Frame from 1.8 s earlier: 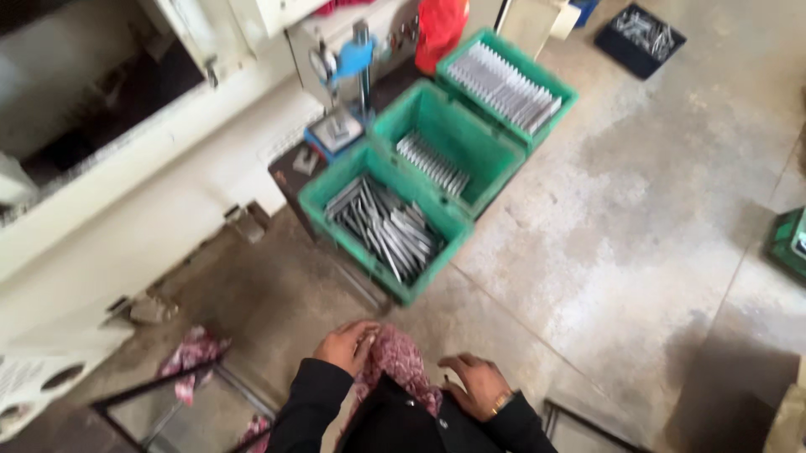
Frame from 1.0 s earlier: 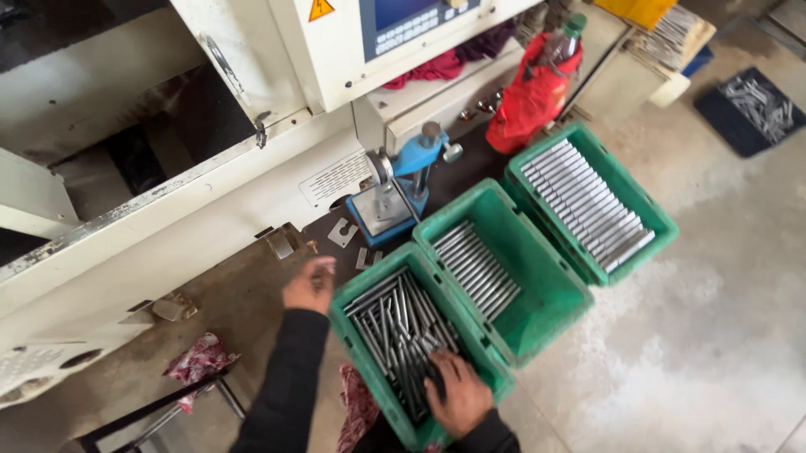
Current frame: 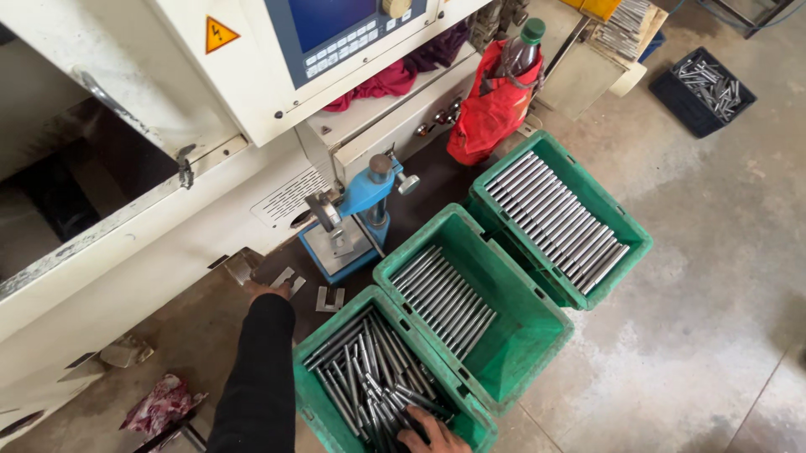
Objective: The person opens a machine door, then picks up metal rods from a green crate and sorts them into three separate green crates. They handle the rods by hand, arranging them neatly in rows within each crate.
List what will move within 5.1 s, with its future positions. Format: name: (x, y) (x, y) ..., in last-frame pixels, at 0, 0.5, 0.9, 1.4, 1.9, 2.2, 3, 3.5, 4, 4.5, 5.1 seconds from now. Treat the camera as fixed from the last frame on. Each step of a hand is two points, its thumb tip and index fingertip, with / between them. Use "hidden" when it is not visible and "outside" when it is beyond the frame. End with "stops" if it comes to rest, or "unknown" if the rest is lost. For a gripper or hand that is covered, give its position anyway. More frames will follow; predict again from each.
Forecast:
U-shaped metal snap gauge: (288, 282) (234, 343) (246, 428) (330, 415) outside outside (316, 447) (345, 444) outside outside outside
single steel rod: hidden hidden hidden hidden outside outside outside (440, 448) hidden hidden hidden
pair of steel rods: hidden hidden hidden hidden hidden hidden hidden hidden hidden (445, 328) outside
left hand: (296, 270)/(238, 267) (217, 331)/(215, 323) (186, 447)/(208, 436) outside outside outside outside outside outside outside outside
right hand: (398, 430)/(395, 421) outside/(398, 444) outside outside outside outside outside (419, 442)/(413, 424) (411, 301)/(403, 272) (451, 335)/(446, 315) outside

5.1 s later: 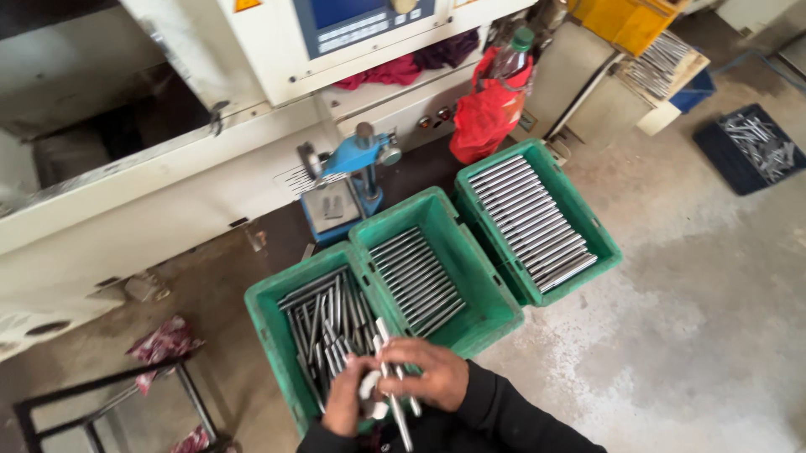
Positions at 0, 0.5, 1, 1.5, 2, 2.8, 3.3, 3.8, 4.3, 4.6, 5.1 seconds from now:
U-shaped metal snap gauge: (371, 394) (383, 412) (397, 432) (418, 366) (425, 365) (417, 357) (427, 365) (417, 372) (346, 394) (351, 389) (353, 385)
pair of steel rods: (394, 381) outside (427, 433) (424, 351) (439, 366) (430, 354) (432, 367) (449, 397) (536, 257) (534, 248) (543, 233)
left hand: (352, 353)/(382, 365) (411, 436)/(405, 440) (381, 396)/(400, 404) (408, 337)/(416, 353) (411, 330)/(420, 351) (399, 329)/(416, 347) (417, 337)/(426, 360) (409, 330)/(421, 355) (330, 351)/(348, 379) (337, 347)/(356, 375) (338, 346)/(356, 371)
right hand: (399, 390)/(384, 388) outside/(408, 434) outside/(433, 438) (424, 371)/(423, 360) (424, 393)/(442, 384) (436, 360)/(435, 360) (438, 375)/(442, 383) (423, 397)/(455, 394) (536, 236)/(538, 232) (537, 242)/(552, 229) (525, 231)/(552, 203)

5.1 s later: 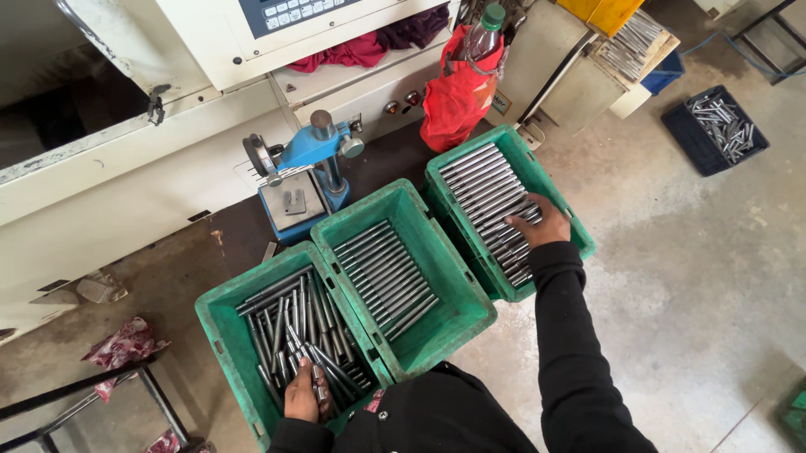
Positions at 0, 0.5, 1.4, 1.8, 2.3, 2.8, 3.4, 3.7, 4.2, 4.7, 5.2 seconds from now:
U-shaped metal snap gauge: (319, 384) (318, 381) (325, 388) (335, 400) (351, 401) (355, 384) (360, 365) (363, 371) (378, 375) (382, 389) (385, 380)
bunch of three steel rods: hidden (405, 314) (410, 303) (397, 315) (359, 384) (368, 354) (375, 349) (372, 358) (379, 375) (383, 417) (387, 410)
left hand: (302, 343)/(322, 368) (297, 349)/(317, 364) (305, 355)/(324, 372) (333, 353)/(353, 361) (361, 342)/(380, 346) (360, 347)/(369, 344) (343, 343)/(361, 344) (346, 345)/(366, 360) (367, 351)/(377, 367) (382, 342)/(382, 374) (390, 332)/(385, 364)
right hand: (498, 214)/(525, 185) (398, 282)/(397, 263) (393, 330)/(391, 325) (375, 310)/(373, 306) (383, 400)/(362, 367) (370, 352)/(360, 352) (376, 359)/(376, 355) (376, 370)/(378, 367) (377, 403)/(376, 384) (369, 434)/(387, 416) (371, 422)/(394, 408)

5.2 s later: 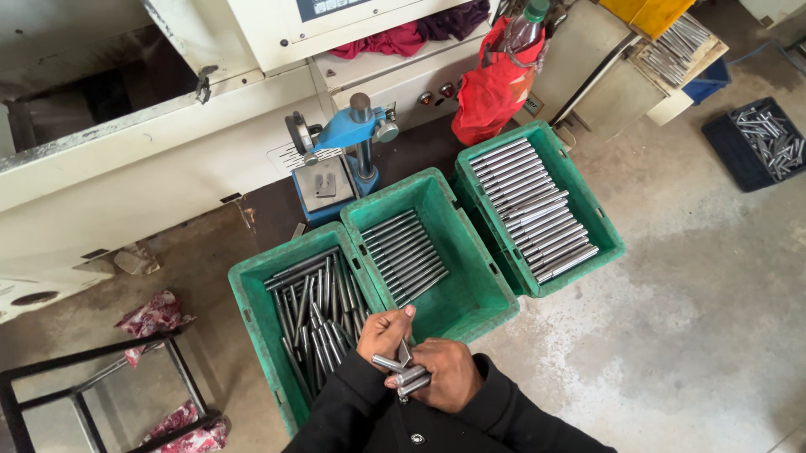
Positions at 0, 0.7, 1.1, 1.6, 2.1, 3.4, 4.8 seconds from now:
U-shaped metal snap gauge: (403, 351) (353, 324) (371, 325) (390, 326) (401, 330) (392, 329) (399, 327)
bunch of three steel rods: (404, 376) (537, 250) (532, 264) (409, 311) (410, 321) (425, 332) (408, 335)
left hand: (411, 306)/(404, 337) (340, 290)/(356, 305) (360, 297)/(371, 303) (378, 296)/(393, 304) (392, 304)/(405, 323) (382, 305)/(402, 311) (392, 301)/(403, 326)
right hand: (388, 386)/(411, 376) (529, 230)/(517, 240) (528, 238)/(513, 234) (408, 322)/(405, 313) (408, 335)/(413, 324) (413, 328)/(411, 328) (392, 361)/(407, 345)

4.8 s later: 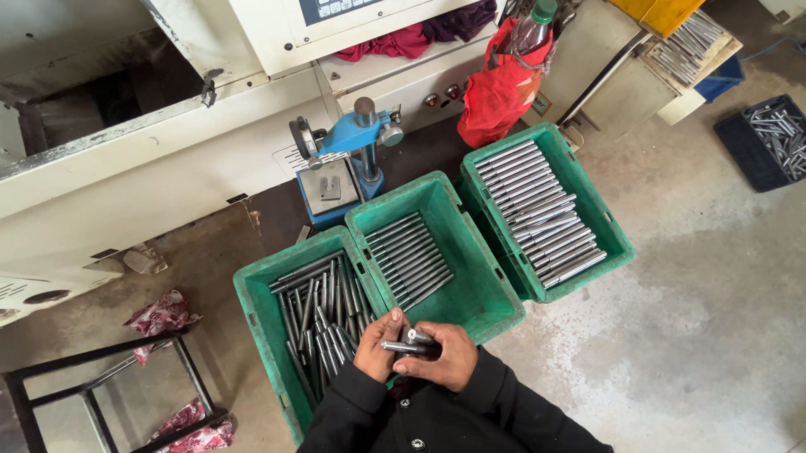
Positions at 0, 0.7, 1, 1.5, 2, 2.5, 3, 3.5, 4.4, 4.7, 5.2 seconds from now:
U-shaped metal snap gauge: (404, 335) (404, 335) (404, 335) (405, 344) (397, 341) (363, 352) stops
bunch of three steel rods: (413, 344) (410, 346) (410, 348) (412, 357) (420, 366) (544, 261) (544, 251) (546, 245) (547, 231) (542, 228) (541, 221)
left hand: (397, 308)/(409, 333) (397, 306)/(408, 334) (399, 307)/(409, 335) (405, 311)/(409, 339) (392, 299)/(402, 328) (353, 305)/(365, 334) stops
right hand: (397, 370)/(412, 353) (397, 374)/(411, 353) (398, 376)/(412, 356) (398, 384)/(403, 365) (398, 367)/(424, 364) (543, 247)/(544, 239) (547, 236)/(543, 230) (553, 237)/(556, 231) (556, 231)/(557, 208) (526, 234)/(517, 225) (548, 187)/(577, 166)

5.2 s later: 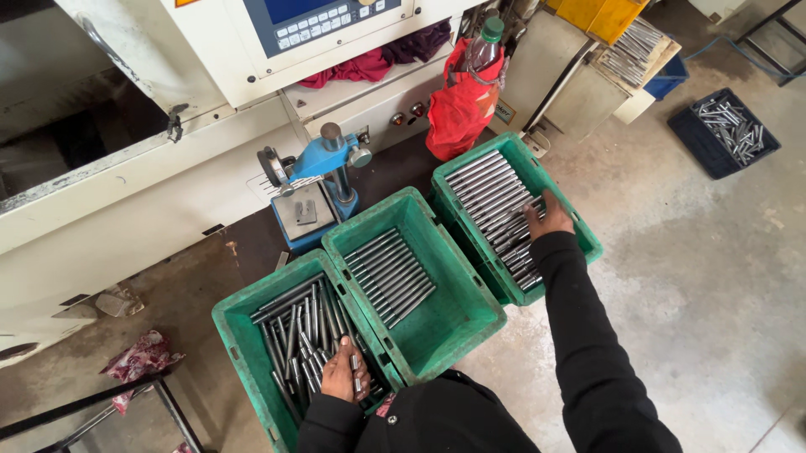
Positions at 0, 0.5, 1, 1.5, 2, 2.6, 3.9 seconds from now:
U-shaped metal snap gauge: (355, 372) (353, 369) (351, 364) (354, 363) (353, 364) (360, 375) (341, 351)
bunch of three steel rods: (408, 301) (408, 301) (408, 301) (407, 308) (401, 305) (392, 289) (367, 327)
left hand: (344, 324)/(359, 353) (339, 323)/(355, 351) (333, 329)/(350, 351) (336, 328)/(351, 349) (334, 328)/(353, 348) (361, 327)/(384, 334) (323, 334)/(338, 338)
right hand: (517, 192)/(542, 169) (481, 209)/(490, 185) (401, 301)/(381, 287) (387, 303)/(374, 291) (386, 311)/(375, 293) (383, 293)/(382, 271) (374, 335)/(364, 333)

